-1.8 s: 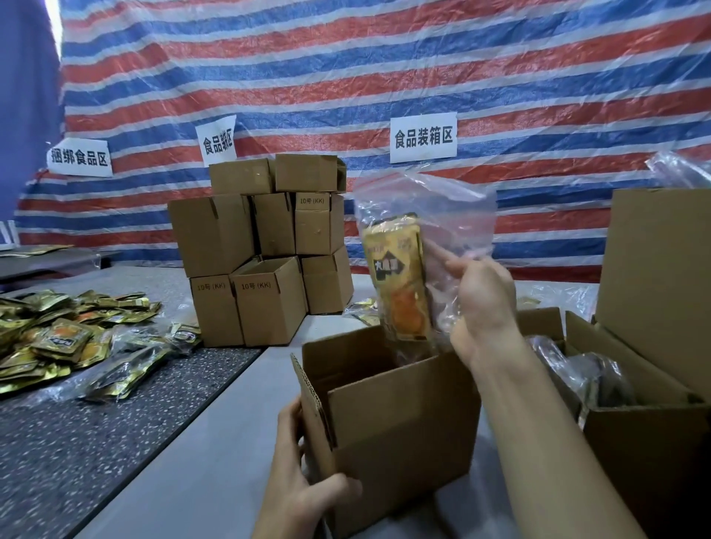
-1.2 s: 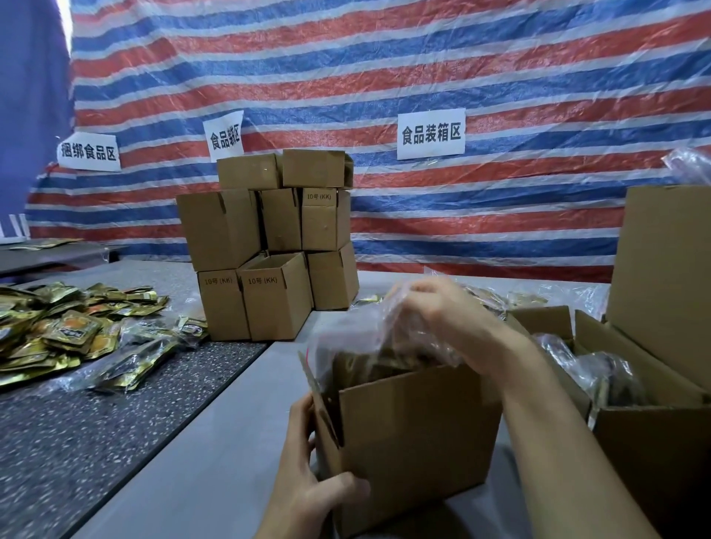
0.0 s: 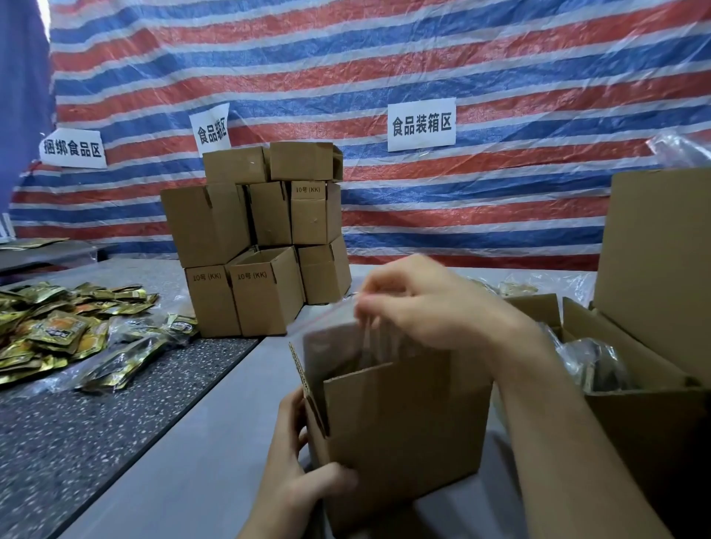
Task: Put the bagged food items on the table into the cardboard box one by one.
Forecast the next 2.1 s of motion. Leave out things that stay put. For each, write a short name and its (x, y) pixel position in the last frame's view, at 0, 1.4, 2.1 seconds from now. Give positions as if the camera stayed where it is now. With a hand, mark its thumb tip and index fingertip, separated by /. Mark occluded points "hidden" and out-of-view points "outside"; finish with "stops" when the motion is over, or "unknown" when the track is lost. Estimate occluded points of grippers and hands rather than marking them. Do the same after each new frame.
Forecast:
clear bag of yellow snack packets: (355, 342) (372, 380) hidden
left hand: (356, 488)/(333, 379) (359, 505)/(340, 385) (359, 505)/(338, 382)
right hand: (354, 298)/(353, 318) (386, 372)/(380, 371) (336, 361)/(359, 373)

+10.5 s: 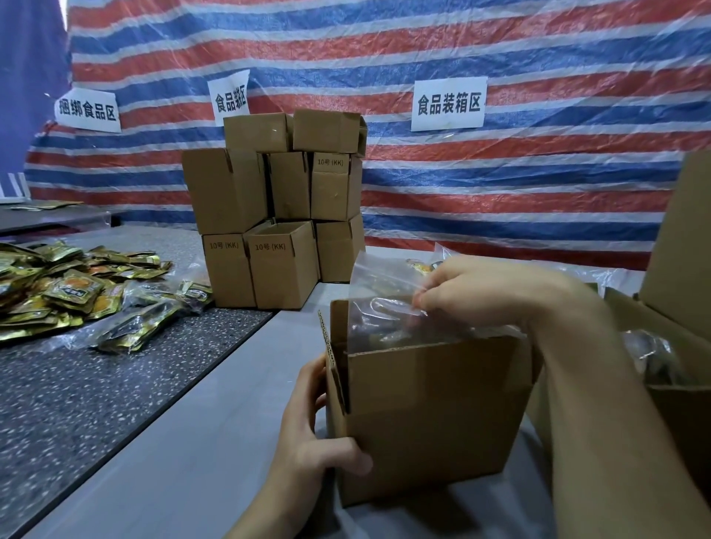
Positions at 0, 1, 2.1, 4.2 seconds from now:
small open cardboard box: (428, 400) (440, 408) (439, 403) outside
clear bag of yellow snack packets: (400, 317) (419, 342) (425, 354) hidden
left hand: (362, 471)/(351, 360) (360, 480)/(361, 374) (359, 475)/(357, 367) unknown
right hand: (408, 298)/(409, 323) (408, 337)/(420, 329) (392, 307)/(418, 346) outside

